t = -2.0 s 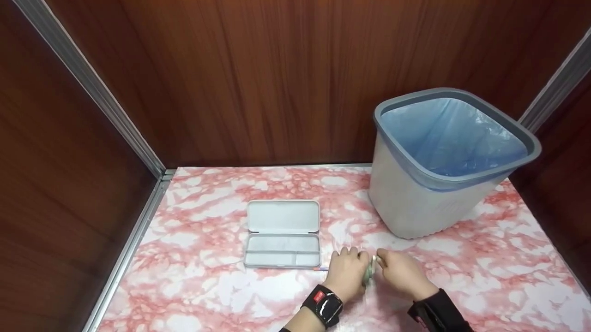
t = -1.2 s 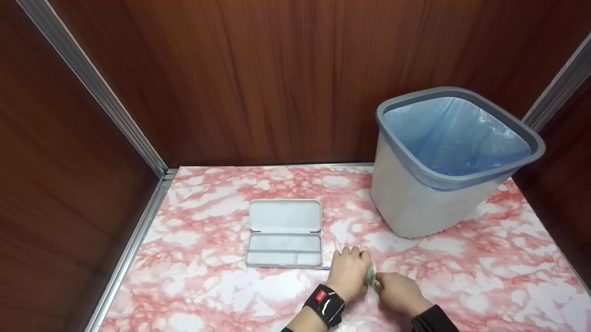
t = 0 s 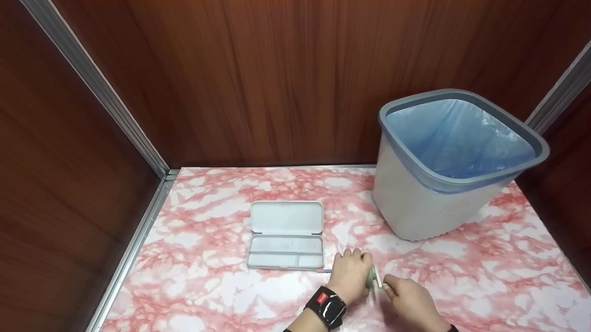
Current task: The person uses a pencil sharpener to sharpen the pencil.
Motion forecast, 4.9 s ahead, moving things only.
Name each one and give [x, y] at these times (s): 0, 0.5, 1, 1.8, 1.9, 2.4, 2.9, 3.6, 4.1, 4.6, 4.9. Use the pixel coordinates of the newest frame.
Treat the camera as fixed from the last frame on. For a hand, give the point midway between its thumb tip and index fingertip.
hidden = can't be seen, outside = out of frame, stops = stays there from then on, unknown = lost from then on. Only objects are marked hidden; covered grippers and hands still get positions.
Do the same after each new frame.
right hand: [391, 286] [387, 260] [381, 258] [386, 292] [388, 292] [390, 276] [386, 258] [381, 272] [387, 291] [390, 272] [388, 263]

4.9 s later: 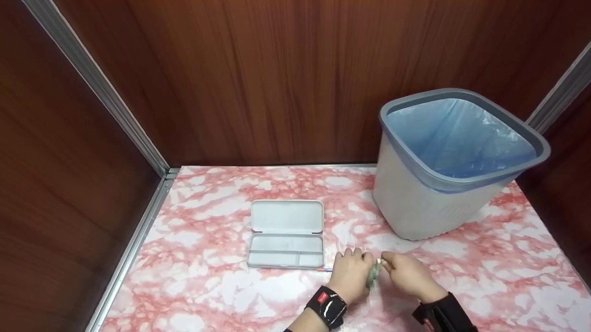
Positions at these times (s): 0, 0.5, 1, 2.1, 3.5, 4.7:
right hand: [388, 262] [384, 255] [382, 268] [390, 281] [382, 261] [390, 283]

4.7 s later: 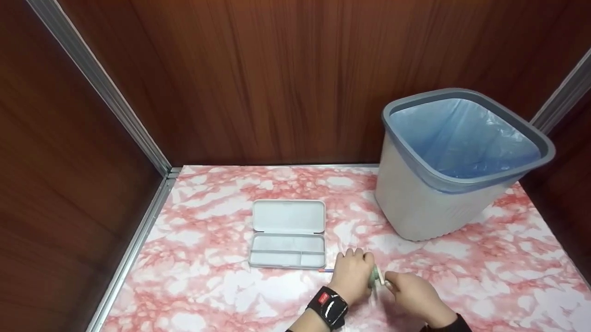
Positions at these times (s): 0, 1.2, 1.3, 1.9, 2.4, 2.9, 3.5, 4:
right hand: [392, 284] [383, 256] [383, 259] [384, 282] [389, 291] [392, 279] [386, 257] [381, 263]

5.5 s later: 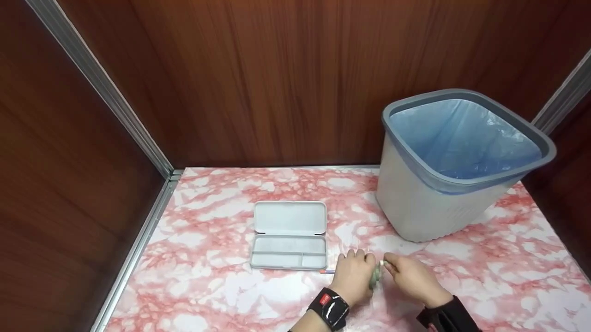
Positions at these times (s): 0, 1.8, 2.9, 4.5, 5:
right hand: [392, 264] [390, 289] [389, 259] unknown

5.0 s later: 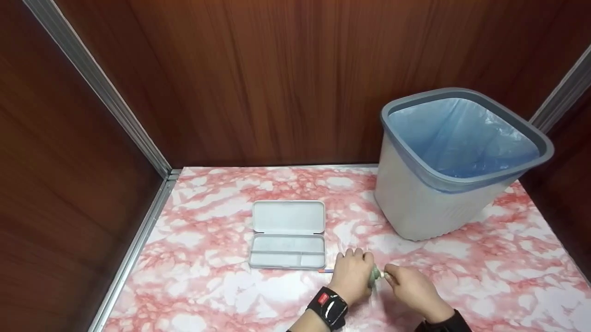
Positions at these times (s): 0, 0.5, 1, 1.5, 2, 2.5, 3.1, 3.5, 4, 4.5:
right hand: [392, 276] [388, 259] [383, 259] [382, 279] [389, 288] [391, 268] [384, 255] [385, 269] [385, 284] [390, 287]

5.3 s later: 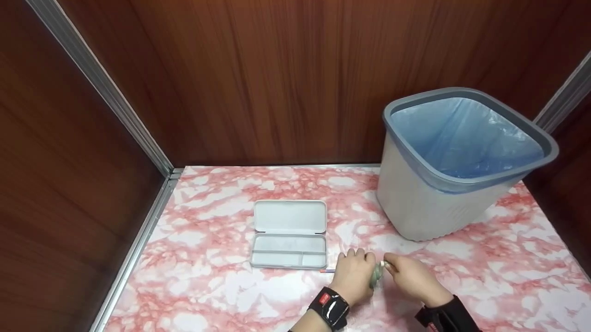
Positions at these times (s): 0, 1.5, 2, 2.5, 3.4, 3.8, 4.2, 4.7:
right hand: [391, 264] [386, 284] [392, 288] [392, 269] [385, 257] [383, 273] [386, 286] [391, 285]

